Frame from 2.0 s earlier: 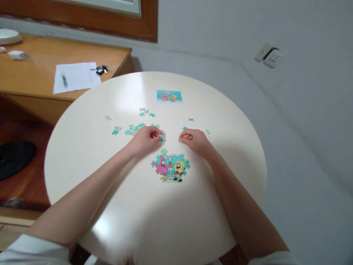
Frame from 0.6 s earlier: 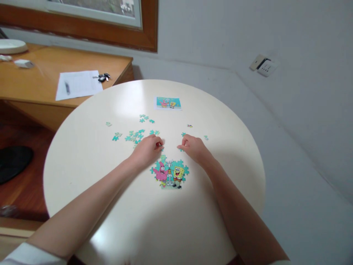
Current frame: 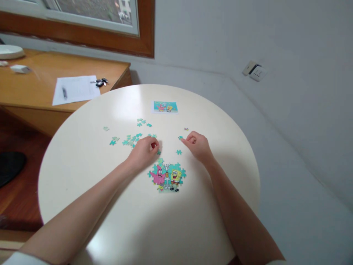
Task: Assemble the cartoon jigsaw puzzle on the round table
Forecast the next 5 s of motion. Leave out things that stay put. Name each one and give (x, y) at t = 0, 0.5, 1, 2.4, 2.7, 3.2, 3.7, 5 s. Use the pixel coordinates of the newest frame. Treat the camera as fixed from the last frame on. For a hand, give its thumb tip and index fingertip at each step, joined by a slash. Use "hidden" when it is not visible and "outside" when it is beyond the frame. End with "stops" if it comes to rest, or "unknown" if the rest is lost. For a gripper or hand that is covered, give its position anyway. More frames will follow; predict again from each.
pale green jigsaw piece: (202, 141) (202, 141) (203, 142) (163, 160) (163, 160) (163, 160) hidden hidden
left hand: (156, 147)/(158, 150) (151, 138)/(154, 141) (151, 139)/(154, 141) (158, 166)/(153, 165) (157, 166)/(154, 165) (155, 166)/(153, 166) (156, 162)/(161, 167) (158, 163)/(165, 168)
right hand: (182, 140)/(188, 143) (205, 140)/(205, 139) (202, 144)/(203, 141) (165, 161)/(166, 161) (166, 161)/(166, 162) (166, 160)/(168, 159) (177, 144)/(179, 145) (176, 145)/(179, 146)

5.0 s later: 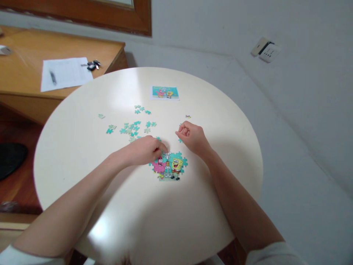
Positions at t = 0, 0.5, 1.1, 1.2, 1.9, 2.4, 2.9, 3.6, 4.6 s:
left hand: (158, 152)/(165, 157) (154, 146)/(157, 153) (152, 145)/(153, 153) (152, 144)/(155, 150) (144, 129)/(150, 126) (151, 132)/(156, 134) (151, 130)/(150, 135) (155, 140)/(162, 141) (137, 127)/(146, 126)
right hand: (177, 133)/(180, 134) (178, 144)/(173, 146) (181, 145)/(175, 150) (181, 144)/(174, 149) (187, 130)/(180, 130) (186, 130)/(179, 130) stops

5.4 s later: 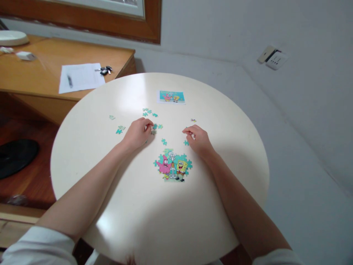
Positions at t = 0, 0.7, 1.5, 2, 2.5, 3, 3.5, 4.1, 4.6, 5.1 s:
left hand: (149, 127)/(153, 128) (150, 128)/(154, 130) (147, 126)/(152, 129) (145, 128)/(151, 128) (145, 129)/(151, 128) (144, 129)/(151, 128) (139, 121)/(144, 121) (135, 116)/(138, 110) (128, 117)/(132, 108) (121, 113)/(122, 108)
right hand: (189, 136)/(182, 134) (171, 152)/(169, 136) (180, 140)/(175, 134) (174, 140)/(167, 137) (172, 142)/(163, 139) (175, 141)/(165, 140) (189, 132)/(180, 130) (192, 131)/(184, 130) (201, 128)/(193, 125) (213, 129)/(207, 125)

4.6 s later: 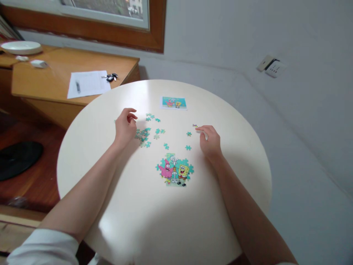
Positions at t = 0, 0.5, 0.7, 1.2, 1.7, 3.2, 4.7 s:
turquoise jigsaw piece: (204, 140) (204, 140) (204, 140) (204, 141) (186, 145) (178, 157) hidden
left hand: (131, 121)/(136, 112) (125, 118)/(126, 113) (125, 118)/(126, 114) (151, 124)/(154, 124) (174, 158)/(166, 156) (170, 158)/(176, 161) (175, 170)/(177, 165)
right hand: (203, 133)/(194, 130) (215, 134)/(209, 130) (208, 136)/(205, 135) (204, 142)/(205, 141) (185, 147)/(185, 145) (186, 145)/(188, 145) (203, 133)/(203, 128)

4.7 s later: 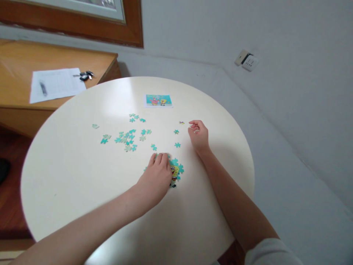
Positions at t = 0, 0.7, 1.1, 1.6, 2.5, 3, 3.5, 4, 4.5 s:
partly assembled cartoon jigsaw: (164, 172) (165, 169) (165, 161) stops
left hand: (165, 171)/(167, 165) (179, 182)/(174, 159) (181, 172)/(173, 152) (181, 168)/(174, 148) (188, 179)/(180, 157) (187, 179)/(180, 158) (185, 176)/(177, 156) (184, 172)/(178, 154) (184, 171)/(176, 154)

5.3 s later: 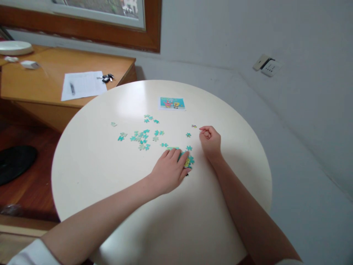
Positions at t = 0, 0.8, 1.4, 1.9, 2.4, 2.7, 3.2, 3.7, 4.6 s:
left hand: (189, 167)/(189, 153) (154, 138)/(155, 142) (149, 138)/(154, 141) (161, 146)/(162, 144) (160, 145)/(160, 147) (159, 146)/(160, 147) (158, 144)/(163, 143) (156, 144)/(162, 142) (135, 128)/(142, 126)

